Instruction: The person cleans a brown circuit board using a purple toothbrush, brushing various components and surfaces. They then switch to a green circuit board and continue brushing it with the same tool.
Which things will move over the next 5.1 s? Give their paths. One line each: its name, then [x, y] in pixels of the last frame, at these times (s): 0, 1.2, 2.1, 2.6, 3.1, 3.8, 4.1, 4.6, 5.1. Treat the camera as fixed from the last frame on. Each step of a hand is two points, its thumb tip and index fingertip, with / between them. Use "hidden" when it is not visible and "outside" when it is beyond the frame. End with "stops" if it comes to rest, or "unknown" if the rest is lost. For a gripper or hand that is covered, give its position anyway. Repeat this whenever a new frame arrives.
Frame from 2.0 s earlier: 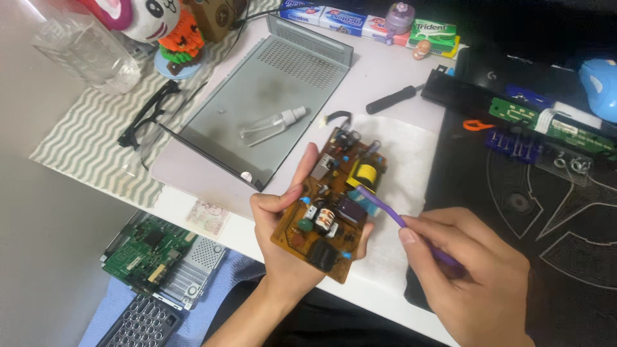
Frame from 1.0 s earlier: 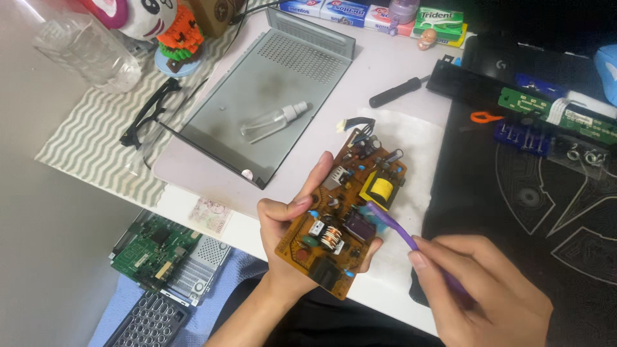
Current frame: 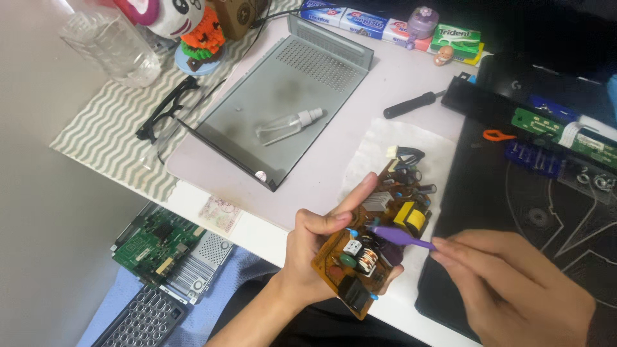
brown circuit board with green underside: [374, 239] [362, 246] [344, 236] [349, 228] [347, 222] [347, 220] [348, 194] [344, 208] [337, 219]
purple toothbrush: [439, 249] [498, 211] [473, 200] [470, 200] [474, 194] [477, 196] [470, 194] [477, 191] [469, 196]
left hand: [381, 267]/[357, 204] [371, 290]/[350, 208] [330, 233]/[360, 201] [338, 222]/[363, 194] [336, 212]/[361, 190] [321, 219]/[365, 178] [309, 173]/[369, 155] [322, 191]/[378, 196] [327, 195]/[379, 200]
right hand: [435, 255]/[430, 247] [473, 212]/[460, 207] [447, 205]/[427, 209] [442, 207]/[426, 207] [449, 205]/[439, 205] [465, 195]/[461, 189] [458, 193]/[457, 190] [469, 187]/[469, 179] [456, 194]/[458, 187]

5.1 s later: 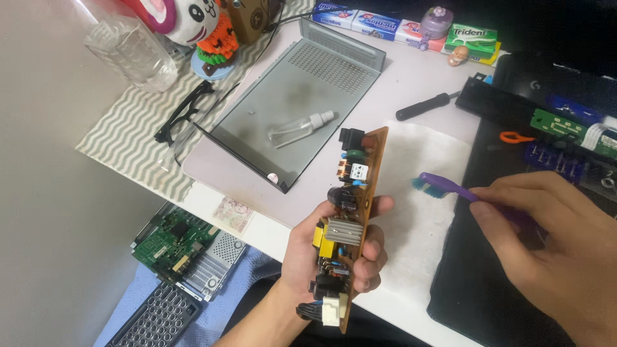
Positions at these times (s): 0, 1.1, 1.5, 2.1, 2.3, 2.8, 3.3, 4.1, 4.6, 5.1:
brown circuit board with green underside: [351, 222] [371, 216] [362, 209] [367, 207] [366, 205] [367, 205] [367, 204] [350, 202] [345, 207] [332, 211]
purple toothbrush: [487, 201] [460, 234] [465, 210] [437, 233] [466, 217] [435, 216] [481, 202] [487, 246] [454, 242] [469, 246]
left hand: [341, 198]/[393, 204] [341, 190]/[397, 214] [326, 187]/[389, 194] [328, 197]/[387, 189] [330, 197]/[388, 191] [331, 194]/[388, 195] [339, 197]/[381, 177] [371, 237]/[336, 160] [358, 237]/[326, 166] [355, 237]/[321, 178]
right hand: [474, 199]/[476, 192] [445, 226]/[443, 228] [458, 213]/[452, 208] [425, 224]/[411, 224] [440, 213]/[432, 212] [415, 214]/[404, 213] [446, 204]/[439, 201] [464, 246]/[457, 237] [439, 244]/[435, 233] [452, 248]/[447, 238]

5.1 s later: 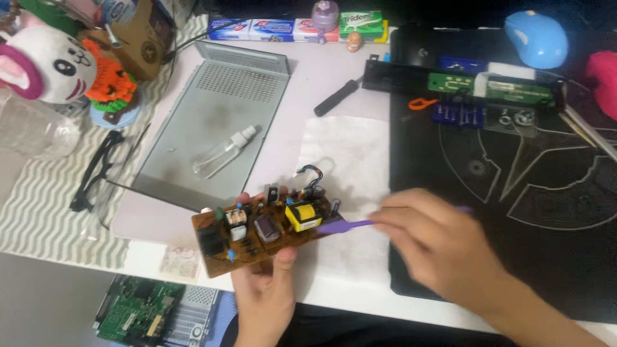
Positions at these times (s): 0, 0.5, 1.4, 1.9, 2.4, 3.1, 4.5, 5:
brown circuit board with green underside: [264, 227] [278, 233] [280, 238] [307, 264] [302, 267] [263, 203] stops
purple toothbrush: [393, 220] [424, 215] [421, 209] [396, 179] [348, 185] [370, 226] [345, 232] [389, 227]
left hand: [290, 247]/[247, 198] [295, 258]/[254, 199] [299, 264]/[254, 202] [336, 291]/[290, 218] [337, 290]/[292, 215] [244, 225]/[272, 193] [231, 220]/[264, 177] [233, 221]/[266, 181]
right hand: [380, 227]/[374, 218] [403, 222]/[394, 217] [398, 214]/[390, 213] [375, 214]/[368, 217] [350, 222]/[342, 213] [364, 226]/[361, 215] [346, 237]/[333, 224] [376, 229]/[357, 224]

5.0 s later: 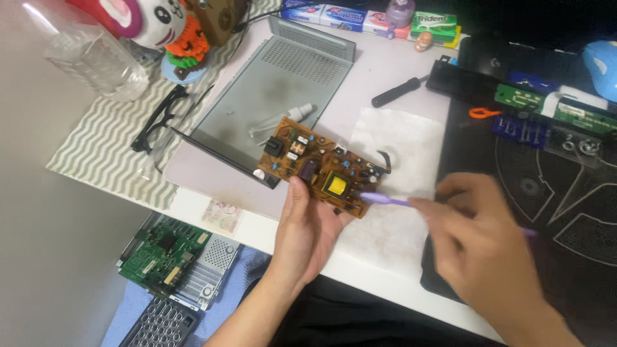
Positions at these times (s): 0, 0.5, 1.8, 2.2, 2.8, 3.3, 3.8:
purple toothbrush: [443, 213] [410, 217] [397, 235] [424, 206] [397, 196] [388, 196] [411, 199]
left hand: [296, 177]/[327, 149] [290, 177]/[314, 147] [290, 178]/[314, 151] [289, 177]/[312, 150] [292, 176]/[316, 150] [297, 177]/[324, 152] [294, 178]/[321, 149]
right hand: [428, 213]/[411, 206] [409, 223]/[394, 212] [399, 246]/[391, 229] [421, 214]/[409, 202] [405, 204]/[392, 195] [393, 204]/[380, 190] [415, 210]/[403, 193]

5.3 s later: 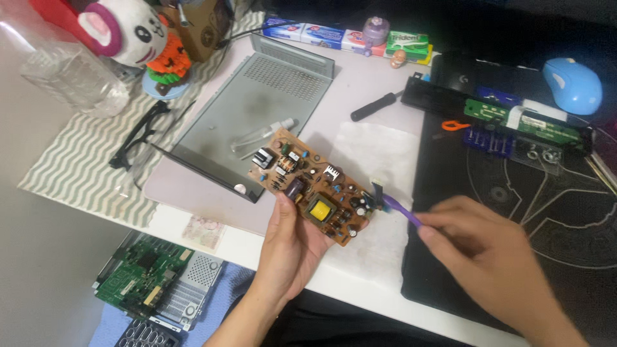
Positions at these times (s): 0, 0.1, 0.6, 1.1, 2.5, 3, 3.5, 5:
brown circuit board with green underside: [310, 188] [316, 186] [307, 189] [311, 192] [328, 194] [332, 199] [342, 228] [359, 195]
purple toothbrush: [426, 228] [419, 222] [448, 227] [407, 213] [425, 213] [435, 224] [436, 206] [426, 157]
left hand: [284, 194]/[314, 164] [286, 196]/[315, 165] [282, 202]/[320, 168] [288, 202]/[330, 173] [277, 174]/[341, 156] [288, 169]/[347, 157] [281, 187]/[367, 198] [313, 138]/[388, 153]
right hand: [422, 233]/[411, 227] [413, 228]/[401, 220] [442, 233]/[433, 221] [398, 230]/[383, 235] [424, 222]/[414, 205] [438, 236]/[436, 210] [436, 218]/[431, 211] [431, 161]/[425, 158]

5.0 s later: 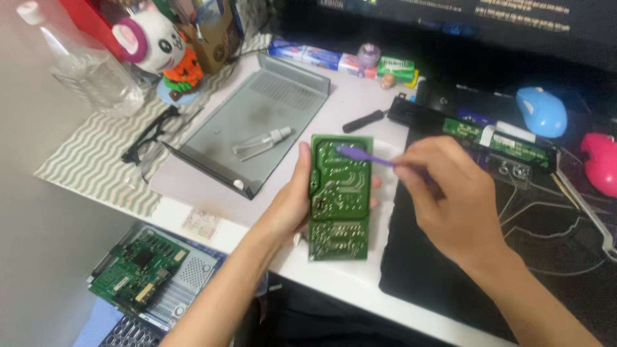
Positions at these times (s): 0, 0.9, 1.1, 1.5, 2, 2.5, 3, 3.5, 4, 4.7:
brown circuit board with green underside: [340, 198] [366, 159] [364, 157] [359, 160] [352, 152] [352, 156] [357, 162] [345, 149] [372, 173] [352, 220]
purple toothbrush: [397, 165] [412, 112] [383, 186] [384, 152] [373, 193] [396, 180] [411, 141] [421, 198] [418, 206] hidden
small clear spray bottle: [262, 144] [262, 144] [262, 144] [262, 144] [262, 144] [262, 144] [262, 144] [262, 144] [262, 144] [289, 100]
left hand: [302, 144]/[368, 163] [342, 98]/[399, 118] [339, 99]/[396, 121] [338, 101]/[393, 124] [329, 94]/[384, 116] [331, 96]/[384, 118] [339, 99]/[390, 126] [309, 90]/[371, 111] [344, 101]/[373, 120] [320, 148]/[369, 169]
right hand: [401, 168]/[397, 166] [415, 131]/[413, 127] [388, 202]/[384, 192] [401, 180]/[393, 175] [394, 205]/[389, 200] [419, 193]/[410, 186] [429, 158]/[431, 157] [423, 218]/[416, 210] [358, 159]/[343, 143] [291, 108]/[285, 74]

